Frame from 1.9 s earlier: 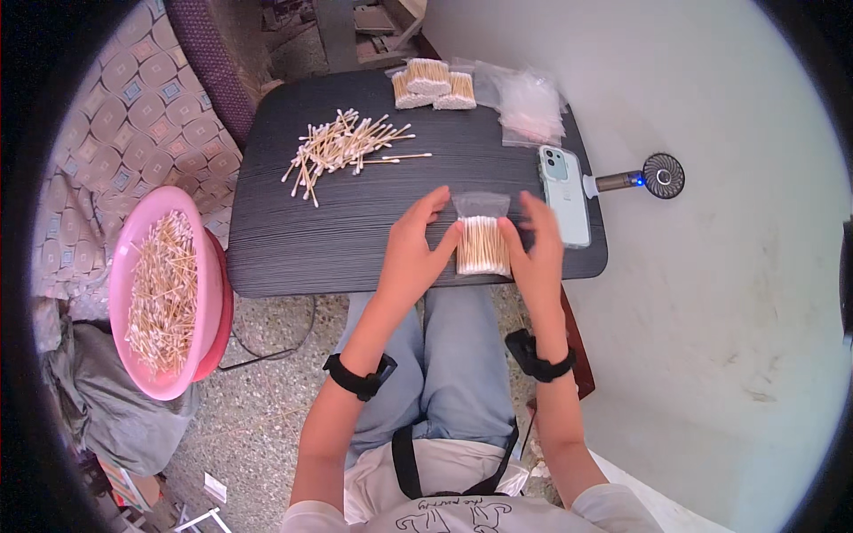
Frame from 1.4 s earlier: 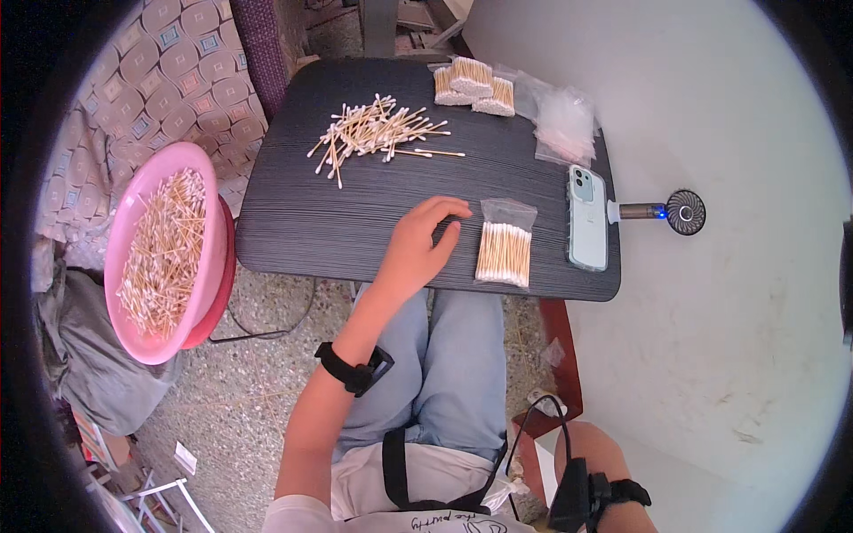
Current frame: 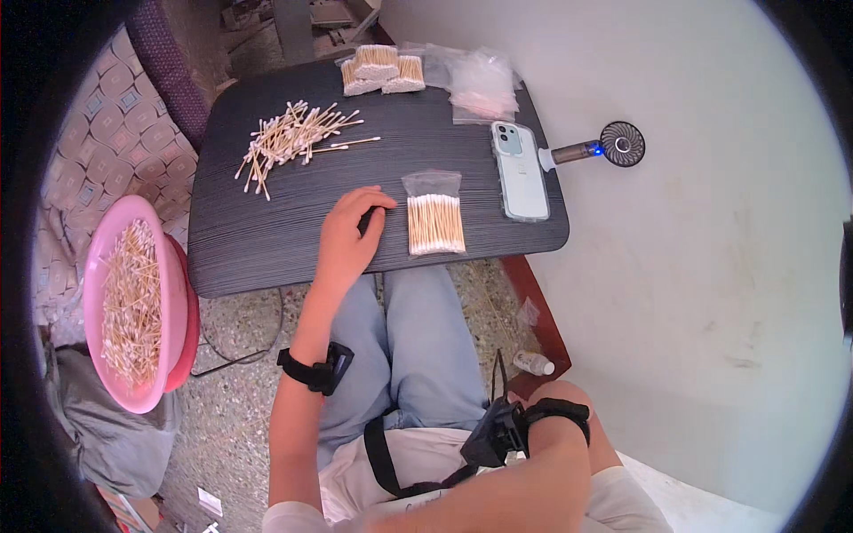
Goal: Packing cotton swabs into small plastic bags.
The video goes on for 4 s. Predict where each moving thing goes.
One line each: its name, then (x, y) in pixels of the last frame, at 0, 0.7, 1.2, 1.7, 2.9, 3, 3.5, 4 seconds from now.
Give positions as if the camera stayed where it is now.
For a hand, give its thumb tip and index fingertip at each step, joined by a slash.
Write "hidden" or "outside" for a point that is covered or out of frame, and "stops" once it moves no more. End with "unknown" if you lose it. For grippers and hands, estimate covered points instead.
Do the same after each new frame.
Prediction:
bunch of loose cotton swabs: (317, 131) (317, 131) (326, 127) (324, 135) (330, 127) (342, 132) (336, 168) (344, 165)
left hand: (380, 211)/(389, 203) (386, 215)/(396, 208) (345, 172)/(335, 136) (339, 173)/(326, 143) (347, 160)/(341, 126) (346, 159)/(347, 135) (341, 185)/(332, 150) (350, 181)/(333, 145)
right hand: outside (494, 426)/(486, 418) (385, 284)/(374, 277) (444, 423)/(415, 388) (405, 252)/(391, 226) (397, 262)/(379, 233) outside (431, 492)/(383, 444)

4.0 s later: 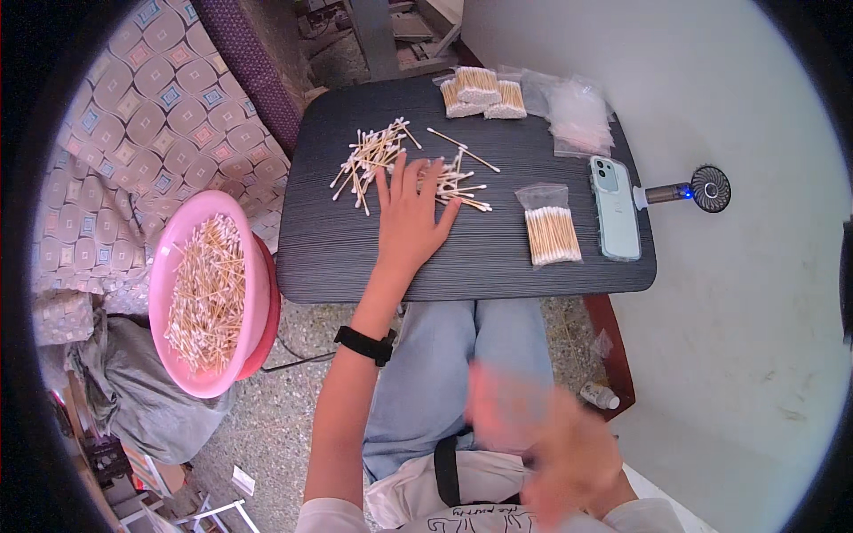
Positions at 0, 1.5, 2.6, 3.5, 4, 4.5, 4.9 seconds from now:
bunch of loose cotton swabs: (450, 184) (464, 229) (466, 234) (454, 230) stops
left hand: (455, 200)/(438, 162) (460, 221)/(460, 206) (462, 222)/(458, 211) outside outside outside outside
right hand: (518, 521)/(498, 480) (477, 222)/(475, 210) stops

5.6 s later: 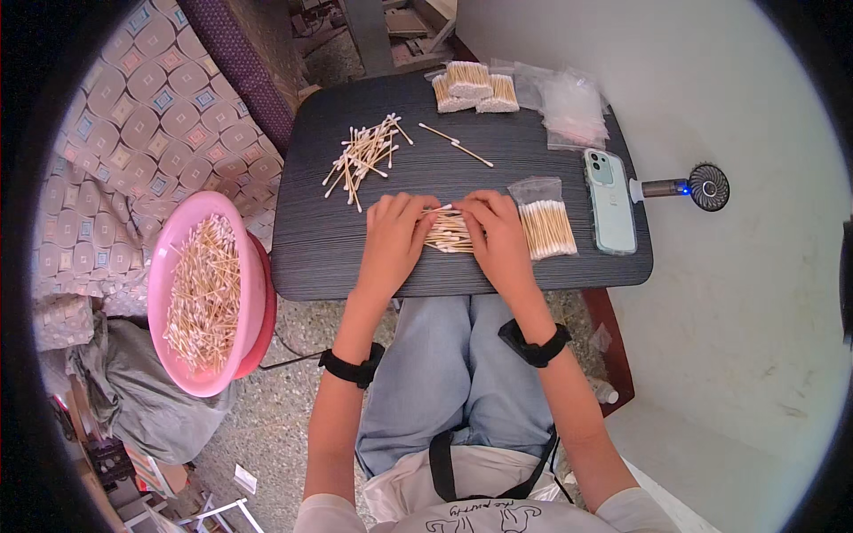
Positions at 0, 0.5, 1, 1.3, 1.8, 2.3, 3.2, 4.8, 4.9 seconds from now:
small black handheld fan: (689, 187) (689, 187) hidden hidden hidden hidden (649, 368) (684, 190) (684, 190)
left hand: (432, 219)/(432, 210) (427, 214)/(418, 185) (425, 222)/(416, 192) (430, 220)/(423, 196) (426, 225)/(419, 205) (445, 229)/(416, 223) (448, 244)/(424, 194) (454, 296)/(486, 271) (454, 296)/(486, 271)
right hand: (465, 217)/(459, 205) (490, 427)/(452, 379) (657, 281)/(669, 268) (610, 319)/(617, 313) (545, 307)/(554, 298) (572, 398)/(577, 389) (628, 409)/(629, 387) (637, 186)/(660, 193) (637, 186)/(660, 193)

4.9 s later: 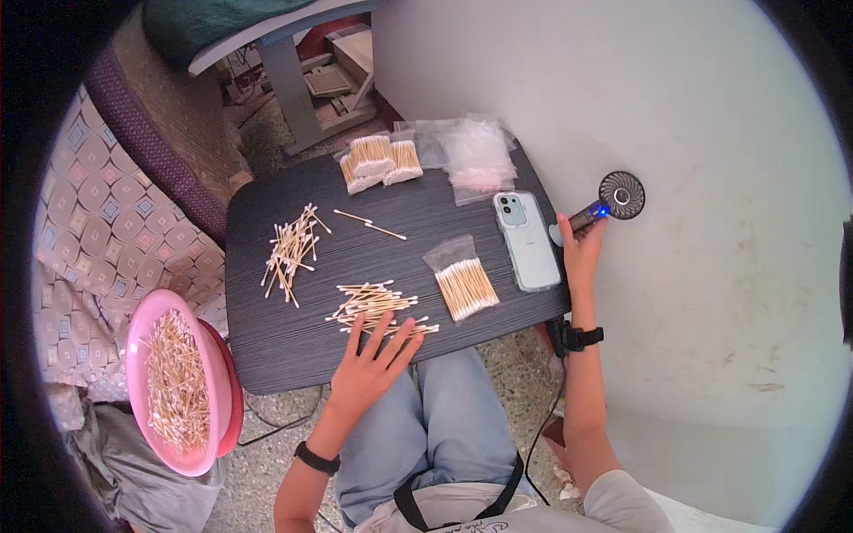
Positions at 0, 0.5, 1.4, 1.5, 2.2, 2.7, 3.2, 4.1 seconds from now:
right hand: (558, 215)/(584, 215) (554, 216)/(579, 208) (571, 210)/(577, 202) (571, 210)/(576, 201) (570, 210)/(581, 196) (568, 242)/(578, 229) (566, 246)/(567, 233) (606, 247)/(617, 236)

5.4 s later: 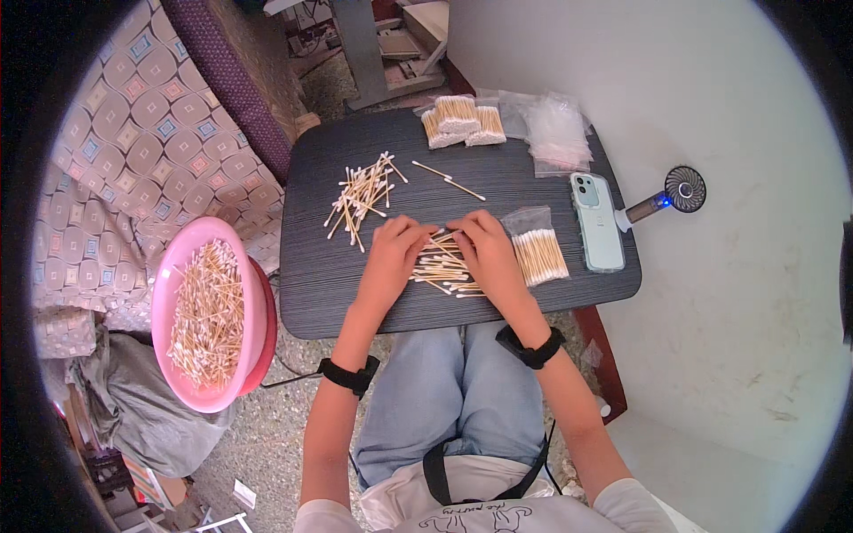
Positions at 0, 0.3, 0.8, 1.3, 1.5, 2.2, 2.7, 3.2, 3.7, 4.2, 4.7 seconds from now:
left hand: (428, 239)/(433, 228) (426, 242)/(430, 227) (426, 244)/(426, 235) (425, 243)/(429, 225) (437, 260)/(437, 231) (438, 266)/(429, 226) unknown
right hand: (454, 240)/(451, 227) (447, 247)/(440, 230) (448, 238)/(443, 231) (463, 234)/(450, 219) (461, 241)/(446, 222) (454, 246)/(445, 225) (463, 250)/(447, 225) (455, 244)/(452, 216) (457, 247)/(452, 217) (470, 249)/(466, 218) (478, 253)/(469, 227)

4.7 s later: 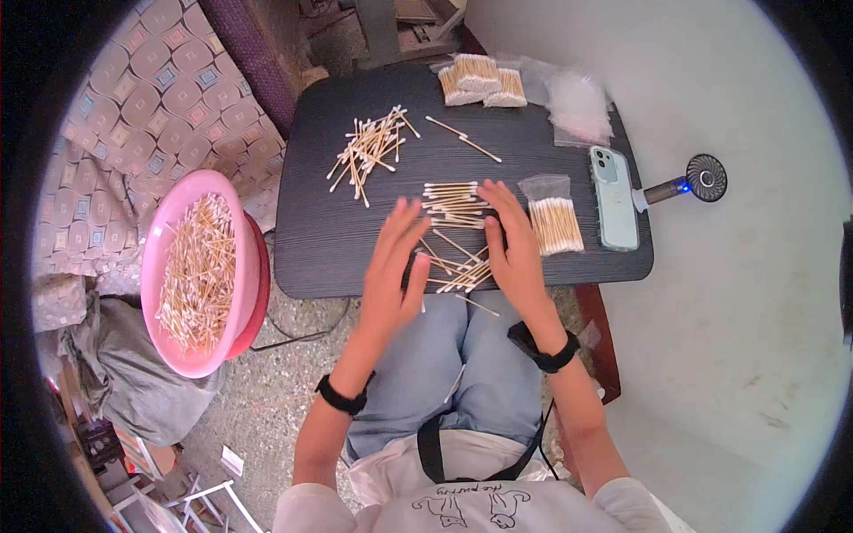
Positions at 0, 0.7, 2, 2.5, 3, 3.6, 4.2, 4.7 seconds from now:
left hand: (424, 257)/(426, 225) (452, 392)/(446, 384) (410, 272)/(424, 248) (437, 289)/(446, 254) (439, 269)/(437, 234) (429, 269)/(432, 240) (444, 271)/(438, 218) (446, 253)/(441, 205)
right hand: (489, 216)/(481, 188) (476, 332)/(487, 319) (483, 242)/(476, 223) (480, 278)/(475, 253) (479, 267)/(478, 244) (486, 262)/(485, 243) (470, 278)/(469, 233) (469, 257)/(468, 221)

